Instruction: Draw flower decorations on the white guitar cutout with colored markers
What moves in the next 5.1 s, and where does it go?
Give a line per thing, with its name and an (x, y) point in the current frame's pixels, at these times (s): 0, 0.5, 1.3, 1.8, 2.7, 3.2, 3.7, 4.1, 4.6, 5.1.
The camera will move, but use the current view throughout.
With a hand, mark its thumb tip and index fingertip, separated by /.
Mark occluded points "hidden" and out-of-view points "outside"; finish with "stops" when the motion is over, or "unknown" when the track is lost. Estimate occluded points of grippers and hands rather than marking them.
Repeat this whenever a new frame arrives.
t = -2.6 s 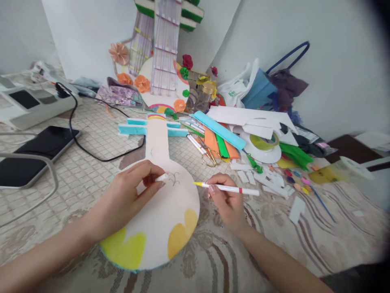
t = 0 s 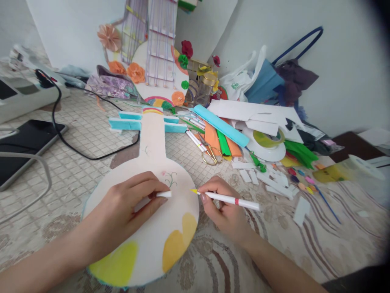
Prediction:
white marker with yellow tip: (226, 199) (225, 198) (226, 198) (224, 197) (231, 192) (230, 193) (226, 194) (226, 194) (233, 195) (230, 195)
right hand: (203, 195)/(199, 195) (202, 195)/(198, 195) (202, 195)/(199, 196) (202, 196)/(199, 195) (207, 191)/(203, 191) (207, 192)/(205, 191) (204, 193)/(202, 194) (205, 192)/(203, 195) (209, 192)/(207, 191) (213, 192)/(209, 190)

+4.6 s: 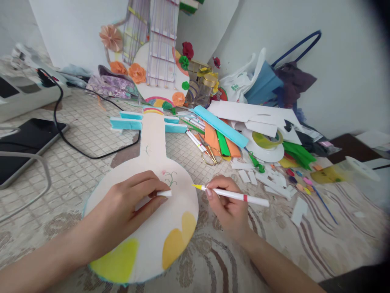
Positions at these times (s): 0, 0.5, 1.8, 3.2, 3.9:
white marker with yellow tip: (232, 195) (229, 194) (211, 209) (140, 151) (137, 193)
white cap of yellow marker: (164, 193) (164, 193) (168, 209) hidden hidden
white marker with pink tip: (196, 141) (196, 141) (196, 141) (201, 133) (198, 201)
left hand: (163, 195)/(170, 195) (164, 195)/(170, 194) (168, 209)/(176, 212) (147, 176)/(144, 191) (164, 198)/(164, 202)
right hand: (208, 191)/(206, 191) (212, 192)/(208, 189) (197, 214)/(195, 208) (203, 144)/(201, 143) (202, 202)/(182, 193)

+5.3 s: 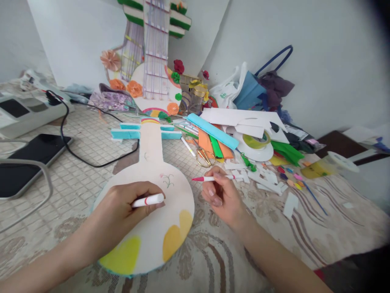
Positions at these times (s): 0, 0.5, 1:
white marker with yellow tip: (145, 202) (148, 205) (156, 240)
white marker with pink tip: (207, 179) (221, 183) (215, 181)
left hand: (159, 199)/(160, 201) (154, 201)/(161, 208) (157, 222)/(180, 213)
right hand: (213, 173)/(212, 180) (206, 182)/(204, 183) (200, 185)/(196, 184)

